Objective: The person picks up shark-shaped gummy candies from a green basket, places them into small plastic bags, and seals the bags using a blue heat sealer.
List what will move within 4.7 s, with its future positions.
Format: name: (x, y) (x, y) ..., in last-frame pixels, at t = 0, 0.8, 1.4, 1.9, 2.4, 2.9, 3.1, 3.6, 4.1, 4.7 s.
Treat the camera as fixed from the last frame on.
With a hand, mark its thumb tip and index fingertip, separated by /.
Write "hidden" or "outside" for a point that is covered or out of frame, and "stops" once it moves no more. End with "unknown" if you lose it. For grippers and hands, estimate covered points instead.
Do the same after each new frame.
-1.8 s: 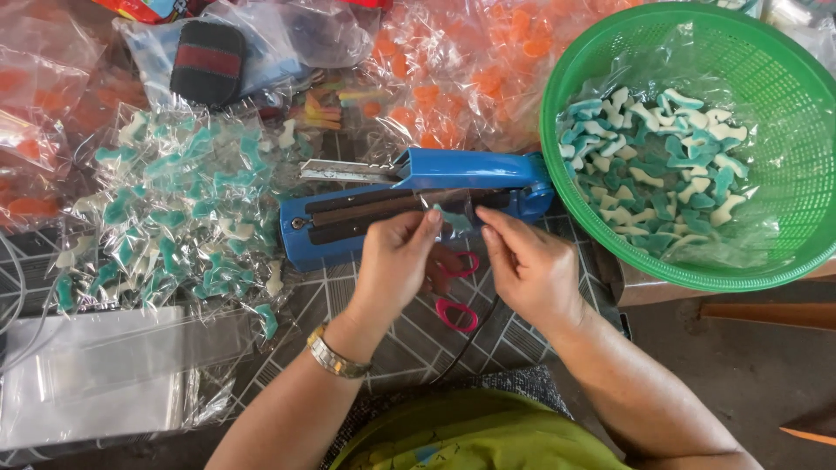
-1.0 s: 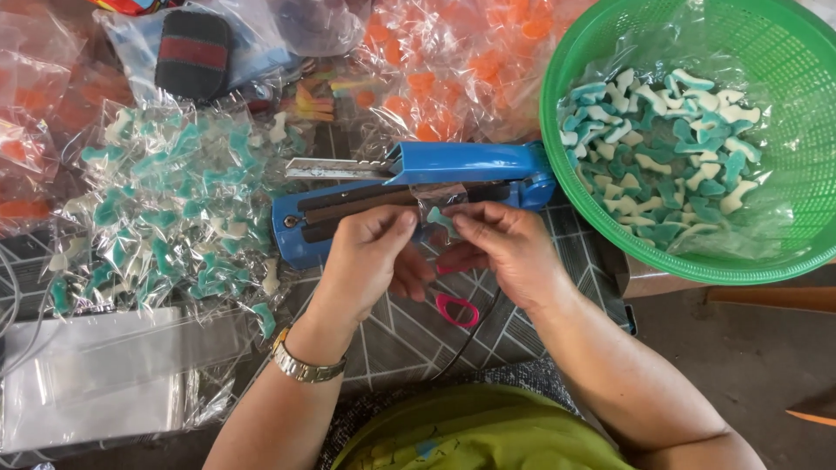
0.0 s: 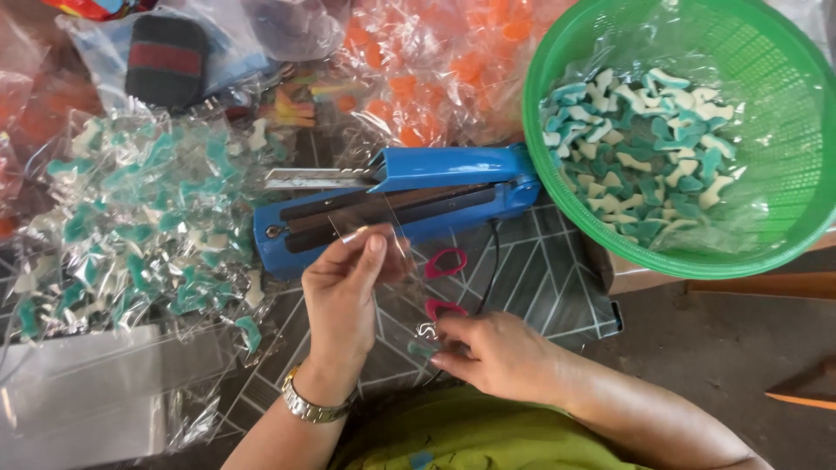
clear plastic bag strip with candy: (398, 281) (416, 295) (424, 291) (421, 301) (419, 305) (421, 297) (417, 287) (419, 288) (420, 305) (414, 288)
blue and white shark gummy: hidden hidden (579, 97) (427, 258) (425, 257) (427, 282) (416, 274) hidden hidden hidden
left hand: (378, 242)/(388, 230) (416, 258)/(422, 245) (417, 265)/(416, 228) (423, 269)/(425, 232) (417, 273)/(421, 239) (442, 297)/(416, 240) (439, 290)/(412, 241) (434, 295)/(437, 284) (429, 293)/(430, 263) (439, 303)/(443, 263)
right hand: (435, 362)/(448, 350) (610, 128)/(608, 126) (604, 110)/(592, 95) (467, 244)/(423, 244) (437, 292)/(424, 240) (450, 280)/(443, 276) (450, 280)/(440, 261) (438, 280)/(430, 282) (419, 270)/(434, 280) (431, 261)/(440, 279)

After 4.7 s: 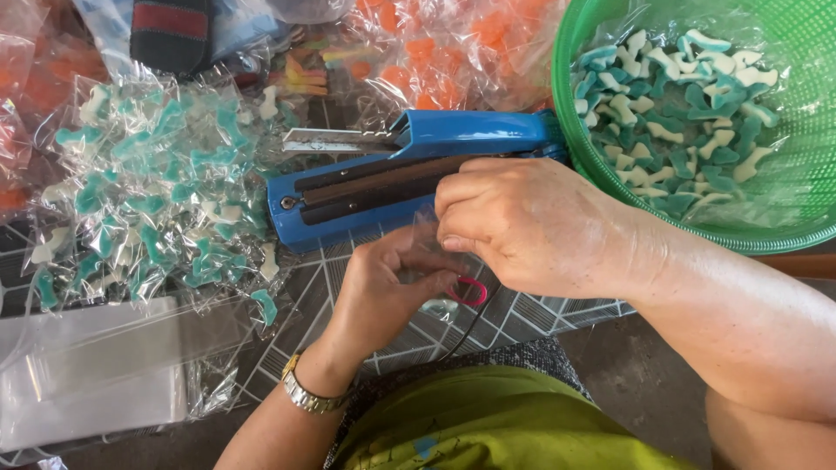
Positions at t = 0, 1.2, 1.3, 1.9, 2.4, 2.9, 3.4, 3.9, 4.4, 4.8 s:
clear plastic bag strip with candy: (434, 261) (434, 256) (436, 264) (410, 251) (408, 224) (419, 213) (431, 215) stops
blue and white shark gummy: hidden (444, 293) (438, 297) (423, 278) (402, 214) (416, 205) (426, 199) stops
left hand: (459, 277)/(462, 236) (455, 307)/(441, 283) (456, 312)/(436, 294) (426, 295)/(426, 266) (422, 235)/(426, 240) (420, 224)/(427, 231) (431, 220)/(439, 219) (447, 235)/(446, 227) (454, 246)/(445, 224) (443, 260)/(449, 219)
right hand: (452, 232)/(461, 251) (454, 299)/(450, 235) (444, 293)/(446, 286) (417, 257)/(421, 224) (400, 276)/(390, 184) (468, 209)/(444, 175) (348, 95)/(364, 48) (341, 112)/(365, 71) (336, 107)/(373, 106) (348, 116)/(369, 101)

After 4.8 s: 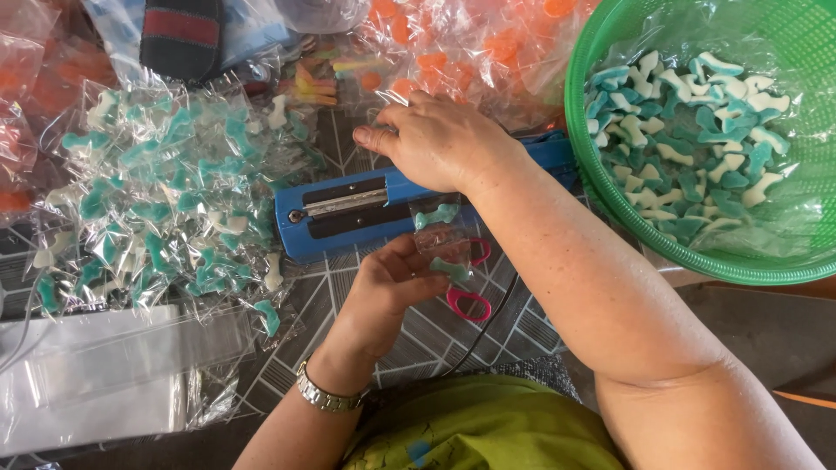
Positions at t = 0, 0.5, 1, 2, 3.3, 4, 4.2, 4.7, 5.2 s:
clear plastic bag strip with candy: (441, 235) (443, 234) (442, 234) (446, 224) (450, 255) (449, 252) (450, 250) (452, 253) (448, 243)
blue and white shark gummy: (435, 215) (437, 215) (435, 217) (440, 201) (443, 238) (443, 237) (443, 237) (445, 236) (444, 225)
left hand: (451, 279)/(457, 237) (442, 261)/(446, 254) (453, 257)/(460, 248) (454, 221)/(450, 196) (464, 250)/(458, 235) (455, 249)/(453, 224) (455, 248)/(452, 224) (458, 252)/(450, 222) (449, 232)/(453, 209)
right hand: (360, 132)/(380, 115) (366, 127)/(385, 118) (370, 126)/(387, 132) (400, 74)/(418, 108) (370, 118)/(392, 124) (377, 125)/(391, 106) (376, 124)/(394, 106) (380, 108)/(394, 84) (420, 60)/(414, 68)

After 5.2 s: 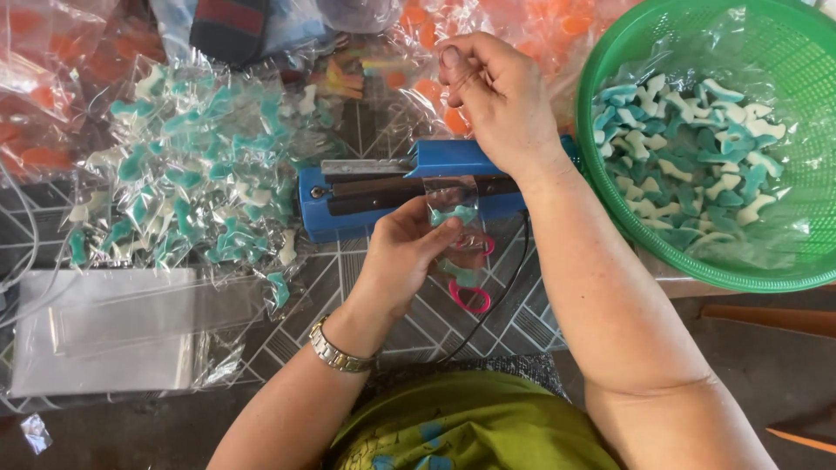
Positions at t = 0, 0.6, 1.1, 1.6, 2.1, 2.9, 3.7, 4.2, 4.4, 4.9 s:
clear plastic bag strip with candy: (456, 232) (444, 236) (458, 282) (458, 281) (450, 275) (449, 272) (448, 280) (442, 270) (441, 269) (439, 250)
blue and white shark gummy: (453, 215) (447, 264) (448, 273) (449, 284) (450, 269) hidden (447, 284) (437, 275) stops
blue and white shark gummy: hidden hidden hidden hidden (566, 192) (461, 236) (453, 250) (447, 237) (441, 239) (437, 215)
left hand: (458, 221)/(463, 202) (450, 278)/(427, 210) (446, 254)/(454, 246) (457, 249)/(456, 237) (471, 257)/(456, 216) (468, 263)/(457, 227) (440, 244)/(456, 229) (434, 232)/(433, 234) (425, 223)/(431, 238) (457, 232)/(452, 232)
right hand: (447, 59)/(440, 67) (555, 134)/(559, 97) (449, 290)/(450, 282) (655, 177)/(650, 126) (584, 195)/(575, 157) (464, 255)/(468, 222) (466, 254)/(467, 238) (454, 231)/(453, 225) (456, 221)/(470, 219) (460, 205)/(476, 188)

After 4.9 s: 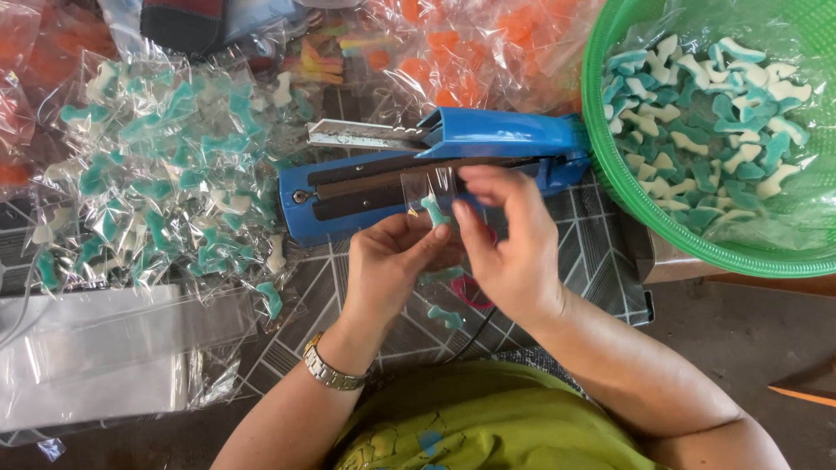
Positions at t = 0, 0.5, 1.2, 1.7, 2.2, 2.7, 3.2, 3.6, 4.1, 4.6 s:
clear plastic bag strip with candy: (438, 248) (437, 259) (452, 276) (449, 272) (451, 268) (448, 266) (446, 262) (443, 256) (439, 242) (440, 245)
blue and white shark gummy: (440, 275) hidden hidden hidden hidden hidden (446, 272) (443, 267) (440, 255) (440, 255)
blue and white shark gummy: (434, 210) (438, 223) (446, 243) (441, 250) (445, 241) (440, 249) (439, 240) (438, 227) (435, 211) (443, 215)
left hand: (457, 229)/(450, 228) (451, 241)/(438, 258) (472, 264)/(449, 231) (418, 241)/(418, 235) (416, 247)/(414, 239) (410, 239)/(407, 213) (410, 224)/(370, 177) (407, 198)/(379, 182) (410, 183)/(412, 181) (414, 191)/(408, 175)
right hand: (458, 201)/(475, 181) (422, 292)/(410, 176) (452, 231)/(451, 224) (431, 283)/(435, 240) (436, 264)/(440, 247) (428, 271)/(432, 249) (455, 210)/(445, 202) (459, 194)/(457, 191) (456, 182)/(439, 165) (468, 192)/(458, 165)

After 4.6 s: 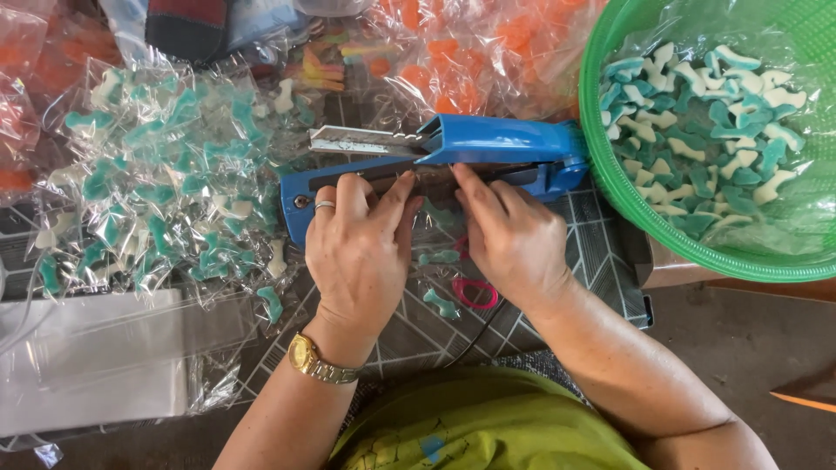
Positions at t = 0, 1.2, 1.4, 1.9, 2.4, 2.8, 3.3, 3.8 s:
left hand: (413, 194)/(407, 178) (441, 237)/(443, 241) (439, 233)/(443, 240) (442, 234)/(438, 257) (450, 250)/(432, 236) (443, 263)/(413, 241) (459, 257)/(463, 254) (463, 269)/(466, 248)
right hand: (466, 195)/(457, 168) (554, 95)/(535, 78) (412, 61)/(417, 25) (388, 113)/(400, 80) (386, 121)/(408, 127) (391, 122)/(406, 133) (392, 125)/(407, 138) (388, 116)/(420, 117)

